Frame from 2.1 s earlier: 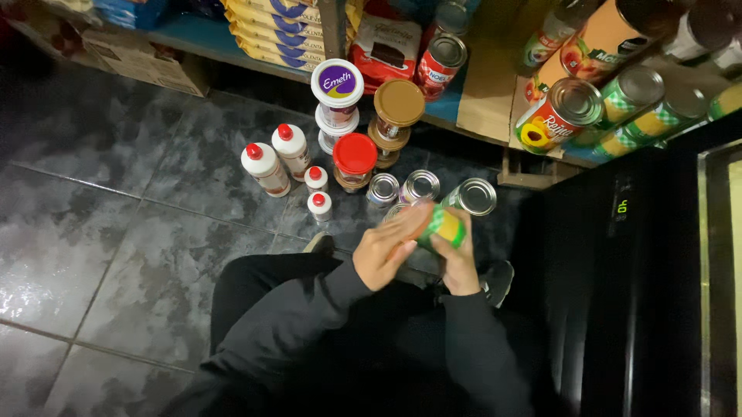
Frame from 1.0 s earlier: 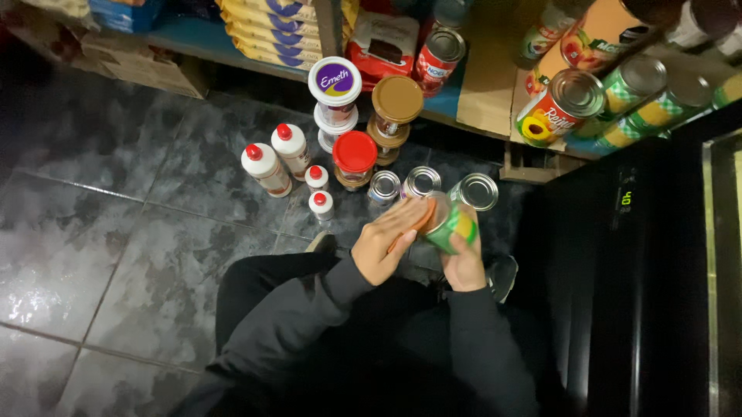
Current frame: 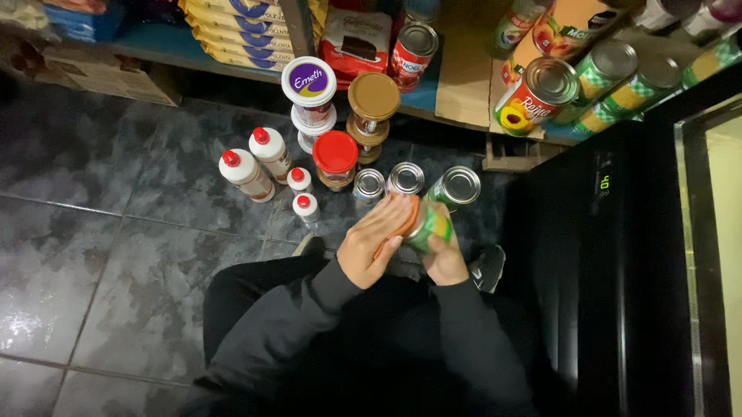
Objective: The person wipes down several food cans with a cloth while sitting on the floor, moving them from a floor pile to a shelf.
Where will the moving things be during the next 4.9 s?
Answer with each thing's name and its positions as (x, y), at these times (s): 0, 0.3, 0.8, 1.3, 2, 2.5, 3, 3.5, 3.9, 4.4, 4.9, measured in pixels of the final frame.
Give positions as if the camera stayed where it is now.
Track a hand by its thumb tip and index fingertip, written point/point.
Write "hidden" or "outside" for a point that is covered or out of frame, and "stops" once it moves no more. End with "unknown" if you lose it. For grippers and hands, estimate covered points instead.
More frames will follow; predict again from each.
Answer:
orange cloth: (408, 218) (403, 218) (402, 219) (391, 220) (384, 222) (387, 212) (397, 225) (398, 219) stops
left hand: (400, 236)/(413, 210) (404, 237)/(412, 204) (401, 235)/(409, 206) (390, 229)/(408, 205) (387, 225)/(407, 208) (391, 231)/(412, 214) (389, 225)/(409, 211) (392, 222)/(408, 207) (391, 225)/(409, 209) (386, 226)/(392, 191) (389, 224)/(395, 188)
right hand: (426, 236)/(427, 204) (423, 232)/(423, 206) (422, 232)/(434, 204) (400, 238)/(437, 210) (396, 240)/(437, 218) (421, 228)/(434, 205) (417, 234)/(449, 211) (410, 235)/(443, 214) (419, 234)/(452, 212) (418, 233)/(446, 207) (416, 235)/(440, 206)

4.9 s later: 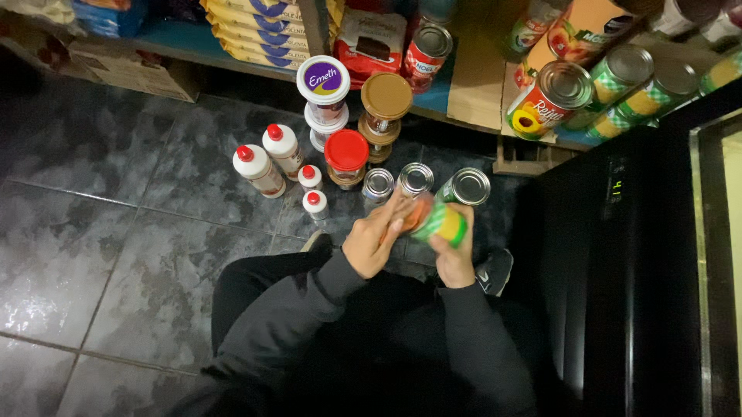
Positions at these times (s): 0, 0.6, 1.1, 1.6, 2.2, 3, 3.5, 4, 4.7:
green and yellow Noel can: (441, 222) (428, 223) (429, 226) (447, 216) (426, 222) (430, 233) (420, 224) stops
orange cloth: (412, 215) (403, 212) (404, 212) (395, 213) (401, 213) (403, 242) (398, 233) (396, 226) (398, 233)
left hand: (399, 222)/(406, 186) (396, 220)/(401, 188) (392, 221)/(401, 192) (384, 209)/(401, 190) (400, 235)/(404, 192) (414, 232)/(405, 190) (416, 238)/(396, 185) (416, 242)/(391, 186) (410, 236)/(390, 182)
right hand: (425, 235)/(450, 207) (413, 239)/(440, 207) (415, 240)/(444, 212) (458, 220)/(461, 198) (424, 233)/(441, 202) (435, 236)/(432, 210) (414, 235)/(433, 197) (436, 232)/(430, 208) (438, 228)/(426, 206)

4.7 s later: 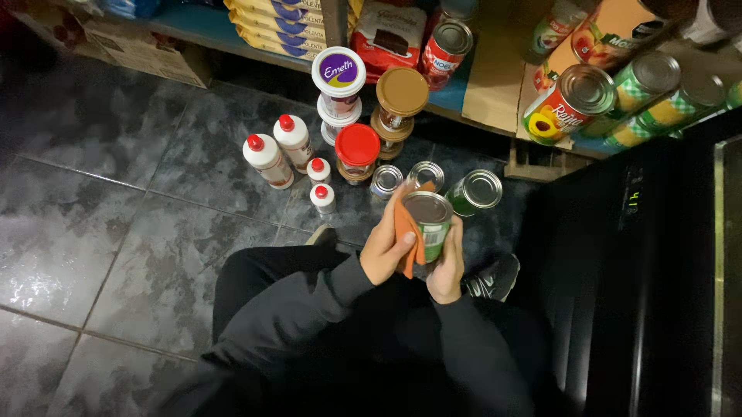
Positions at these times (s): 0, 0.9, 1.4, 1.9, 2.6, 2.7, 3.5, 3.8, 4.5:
green and yellow Noel can: (428, 225) (425, 218) (413, 212) (414, 205) (419, 206) (418, 208) (412, 206) stops
orange cloth: (407, 232) (406, 230) (391, 219) (399, 224) (400, 227) (400, 224) (400, 227) (399, 231) (396, 233)
left hand: (419, 236)/(401, 179) (421, 234)/(403, 183) (399, 212)/(388, 179) (415, 222)/(391, 178) (415, 222)/(403, 178) (417, 223)/(402, 178) (409, 225)/(399, 177) stops
right hand: (448, 229)/(436, 206) (437, 224)/(435, 205) (399, 241)/(430, 207) (418, 233)/(433, 206) (404, 243)/(431, 202) (404, 243)/(439, 205) (414, 242)/(438, 210) (438, 229)/(423, 209) (441, 232)/(425, 204)

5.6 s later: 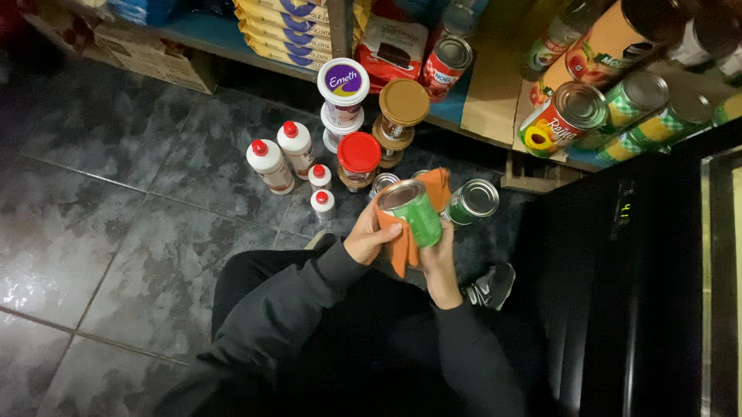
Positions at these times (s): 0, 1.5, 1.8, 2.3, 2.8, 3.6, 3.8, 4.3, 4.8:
green and yellow Noel can: (413, 213) (411, 218) (417, 230) (421, 236) (420, 235) (421, 241) (412, 232) (414, 231) (421, 242)
orange cloth: (401, 235) (400, 236) (400, 247) (397, 244) (393, 249) (397, 245) (402, 248) (401, 245) (396, 244)
left hand: (406, 230)/(401, 187) (402, 214)/(409, 200) (427, 235)/(422, 213) (416, 226)/(422, 222) (413, 205)/(424, 222) (428, 226)/(423, 222) (433, 235)/(415, 212) (428, 231)/(416, 217) (423, 218)/(423, 222)
right hand: (430, 239)/(428, 218) (413, 255)/(447, 206) (411, 255)/(438, 207) (401, 258)/(438, 217) (398, 260)/(444, 211) (394, 256)/(436, 221) (397, 251)/(428, 224) (396, 256)/(431, 217) (394, 266)/(439, 217)

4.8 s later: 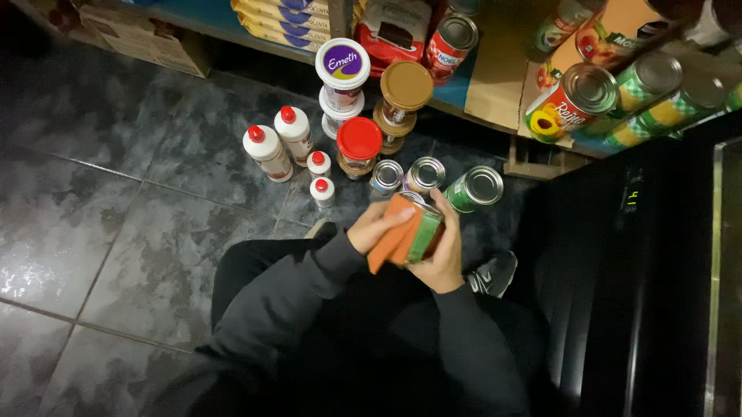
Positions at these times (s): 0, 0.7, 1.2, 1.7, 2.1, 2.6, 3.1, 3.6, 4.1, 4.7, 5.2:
orange cloth: (394, 234) (392, 234) (400, 235) (394, 232) (391, 236) (391, 232) (391, 234) (392, 234) (390, 237) (407, 237) (405, 256)
left hand: (422, 208)/(422, 211) (409, 193)/(418, 209) (433, 227)/(417, 207) (424, 221)/(420, 207) (416, 198)/(424, 210) (417, 208)/(424, 207) (419, 210)/(423, 207) (418, 211)/(421, 206) (416, 200)/(426, 211) (436, 240)/(420, 200) (425, 222)/(433, 217)
right hand: (392, 256)/(439, 206) (393, 242)/(443, 209) (401, 244)/(425, 202) (393, 244)/(430, 201) (390, 254)/(438, 201) (399, 245)/(440, 202) (398, 244)/(432, 209) (405, 241)/(434, 208) (400, 249)/(438, 206) (434, 233)/(443, 202) (443, 246)/(438, 192)

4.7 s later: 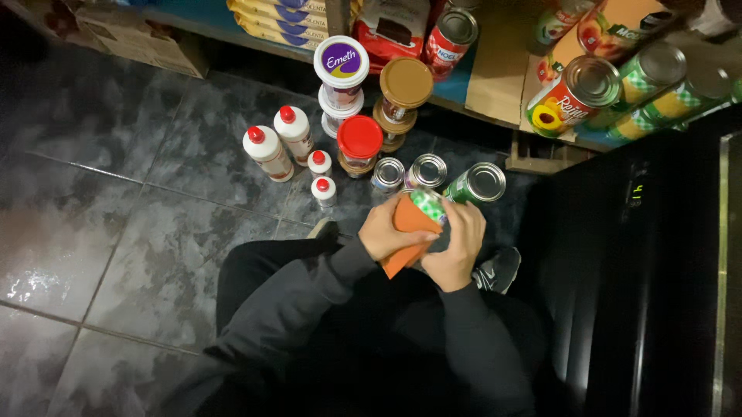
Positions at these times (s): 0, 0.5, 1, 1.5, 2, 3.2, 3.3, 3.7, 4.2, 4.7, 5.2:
green and yellow Noel can: (424, 215) (433, 233) (473, 205) (540, 200) (527, 199) (455, 216) (478, 215) (523, 185) (498, 173) stops
orange cloth: (408, 235) (406, 255) (415, 233) (416, 240) (400, 268) (379, 231) (377, 232) (392, 266) (390, 265) (395, 273) (397, 278)
left hand: (438, 238)/(421, 198) (426, 220)/(434, 215) (418, 201)/(422, 201) (425, 210)/(425, 217) (425, 234)/(425, 238) (408, 210)/(408, 208) (413, 217)/(409, 216) (426, 252)/(411, 242) (425, 255)/(409, 242) (429, 261)/(415, 249) (432, 265)/(411, 257)
right hand: (435, 231)/(444, 200) (444, 244)/(439, 190) (498, 209)/(489, 189) (585, 207)/(551, 179) (570, 202)/(536, 181) (478, 209)/(471, 195) (500, 216)/(498, 185) (509, 187)/(573, 172) (473, 177)/(548, 152) (470, 193)/(531, 163) (544, 191)/(551, 179)

